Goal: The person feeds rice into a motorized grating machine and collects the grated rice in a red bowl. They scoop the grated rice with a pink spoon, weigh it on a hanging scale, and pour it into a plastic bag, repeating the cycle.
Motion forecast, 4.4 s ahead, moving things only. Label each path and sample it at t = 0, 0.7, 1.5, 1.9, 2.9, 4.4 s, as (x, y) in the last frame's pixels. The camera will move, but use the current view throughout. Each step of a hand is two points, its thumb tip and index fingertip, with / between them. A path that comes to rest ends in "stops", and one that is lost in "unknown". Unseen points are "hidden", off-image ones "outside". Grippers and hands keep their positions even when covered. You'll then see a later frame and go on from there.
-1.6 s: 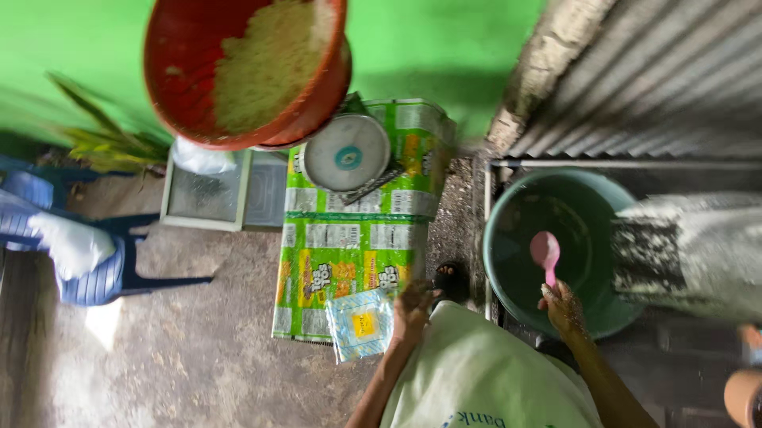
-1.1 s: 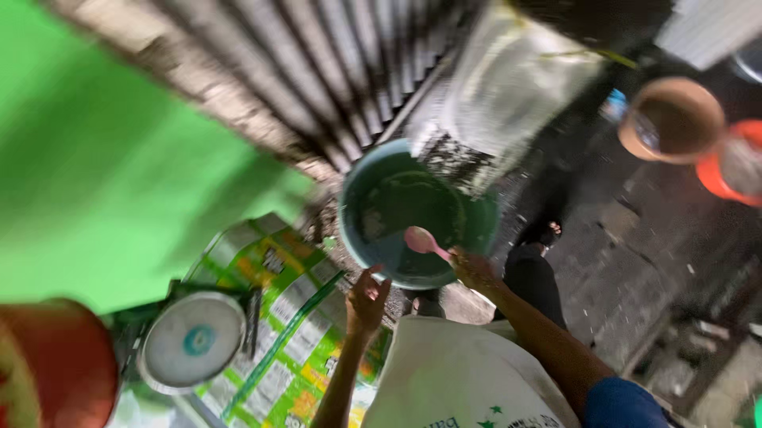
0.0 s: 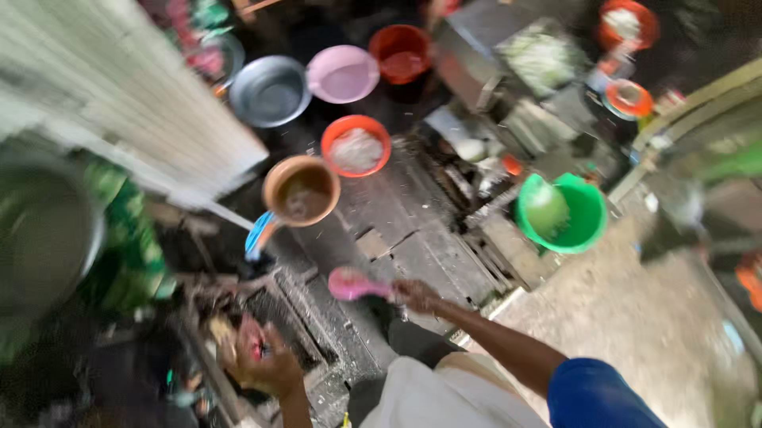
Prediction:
pink plastic spoon: (358, 287) (308, 200) (96, 180) (58, 199) outside outside
left hand: (268, 321)/(248, 320) (211, 280)/(192, 276) outside outside outside (431, 357)/(449, 351)
right hand: (387, 296)/(387, 293) (340, 242)/(337, 238) (204, 183)/(198, 186) (164, 188)/(162, 194) (41, 218)/(27, 218) outside

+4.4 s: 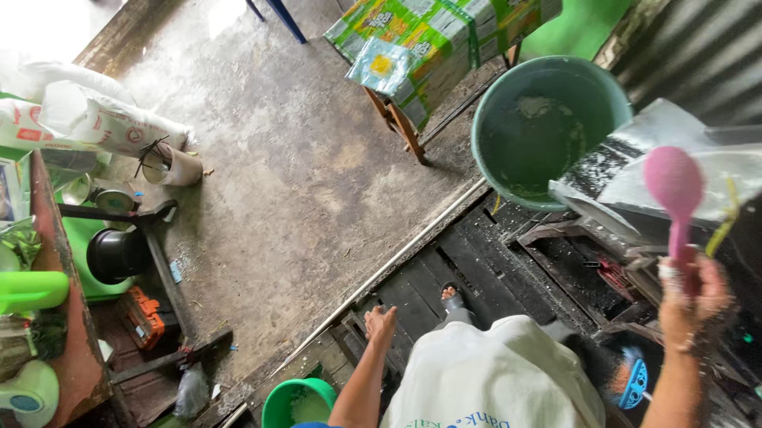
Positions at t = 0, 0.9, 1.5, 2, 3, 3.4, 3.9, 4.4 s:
pink plastic spoon: (677, 202) (538, 160) (528, 189) (518, 183) (488, 182) (495, 184) (522, 189) (522, 189)
left hand: (398, 300)/(381, 301) (383, 258)/(375, 267) (410, 166)/(402, 162) (447, 124)/(456, 114) (433, 132)/(449, 126) (454, 172)/(464, 170) (567, 298)/(602, 287) (739, 274)/outside
right hand: (665, 262)/(675, 259) (534, 173)/(525, 175) (525, 194)/(515, 198) (518, 187)/(508, 186) (490, 188)/(483, 185) (495, 182)/(496, 179) (514, 284)/(521, 278) outside

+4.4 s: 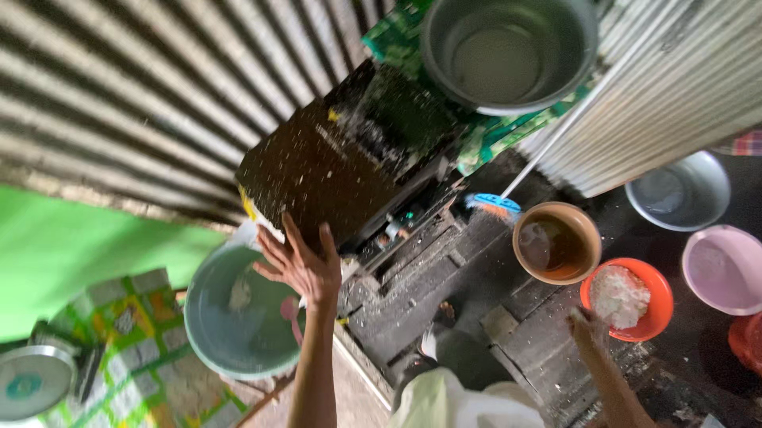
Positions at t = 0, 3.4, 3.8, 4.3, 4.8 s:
left hand: (325, 226)/(284, 211) (286, 229)/(270, 218) (281, 224)/(256, 226) (265, 216)/(207, 222) (275, 220)/(215, 230)

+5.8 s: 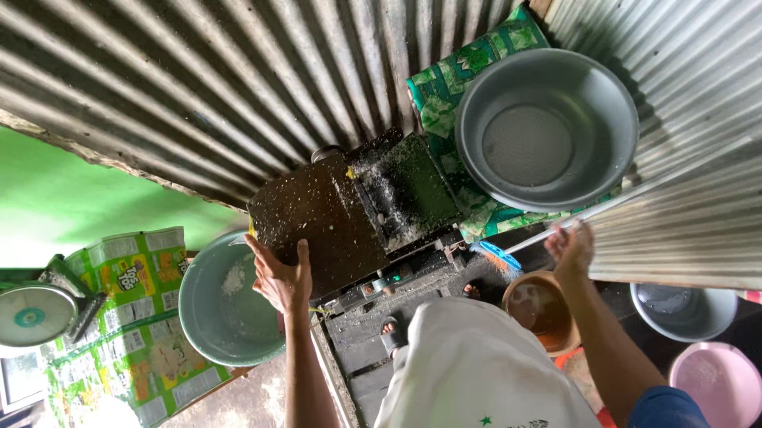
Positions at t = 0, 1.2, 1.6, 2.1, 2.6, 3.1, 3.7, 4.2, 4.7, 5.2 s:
large grey basin: (547, 130) (530, 145) (525, 148) (534, 150) (546, 139) (546, 139) (546, 139) (546, 139) (546, 139) hidden
left hand: (304, 242)/(241, 238) (299, 243)/(247, 236) (295, 245)/(247, 237) (295, 242)/(246, 236) (303, 231)/(245, 232) (309, 224)/(248, 223) (311, 231)/(247, 232) (307, 225)/(245, 228) (263, 316)/(260, 320) (280, 390)/(269, 395)
right hand: (573, 223)/(582, 219) (585, 188)/(607, 178) (588, 180)/(588, 178) (613, 196)/(594, 202) (530, 292)/(528, 303) (488, 329)/(485, 329) (496, 322)/(496, 318) (494, 316)/(489, 309) (501, 294)/(515, 307) (388, 350)/(384, 345)

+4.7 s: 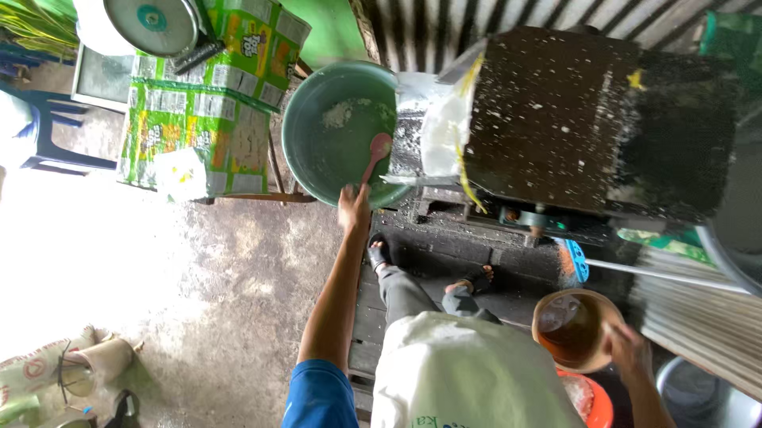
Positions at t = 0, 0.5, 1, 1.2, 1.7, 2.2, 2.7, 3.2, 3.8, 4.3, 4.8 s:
pink plastic spoon: (376, 155) (376, 155) (376, 155) (376, 155) (381, 163) (384, 156) (333, 152) (373, 124) (374, 195) (318, 158) (337, 144)
left hand: (368, 181)/(357, 182) (334, 252)/(318, 247) (288, 199)/(280, 195) (299, 166)/(277, 153) (299, 171)/(293, 148) (298, 173)/(295, 150) (300, 171)/(297, 150) (300, 165)/(300, 144) (298, 162)/(296, 139) (298, 167)/(298, 144) (314, 164)/(303, 140)
right hand: (599, 314)/(602, 334) (452, 286)/(449, 279) (360, 210)/(364, 202) (357, 194)/(371, 185) (363, 180)/(383, 182) (375, 167)/(380, 168) (348, 171)/(352, 165) (371, 146)/(380, 127) (377, 215)/(380, 208) (327, 182)/(326, 178) (352, 175)/(355, 171)

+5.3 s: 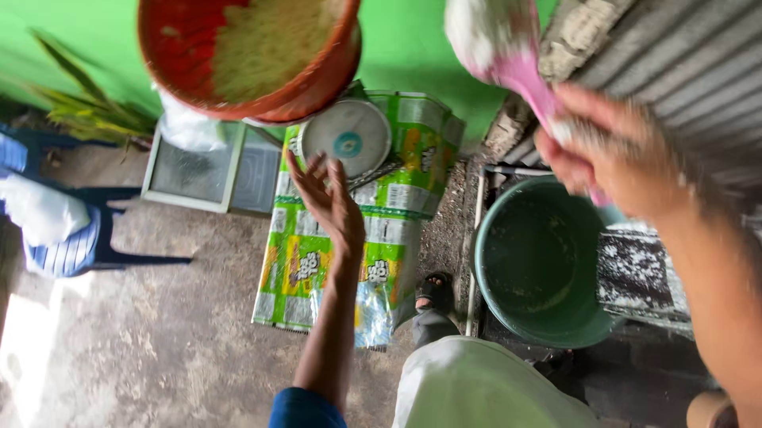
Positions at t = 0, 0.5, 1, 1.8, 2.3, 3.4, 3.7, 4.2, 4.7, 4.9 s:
pink plastic spoon: (518, 65) (460, 51) (540, 336) (532, 343) (525, 336) (535, 243) (476, 270) (513, 281) (501, 20) hidden
green plastic basin: (555, 262) (555, 262) (575, 289) (592, 299) (574, 302) (570, 279) (568, 279) (576, 280) (553, 266) (553, 266)
left hand: (335, 163)/(286, 154) (404, 230)/(382, 211) (473, 270)/(459, 246) (488, 280)/(479, 276) (467, 313)/(459, 309) (457, 310)/(443, 276) (456, 305)/(451, 277) (476, 295)/(469, 268) (457, 271)/(443, 254) (430, 268)/(418, 253)
right hand: (557, 128)/(533, 127) (468, 119)/(476, 82) (530, 366)/(529, 363) (522, 369)/(530, 358) (516, 355)/(514, 344) (533, 249)/(530, 245) (481, 292)/(478, 279) (522, 317)/(516, 303) (528, 101)/(509, 68) (390, 13)/outside

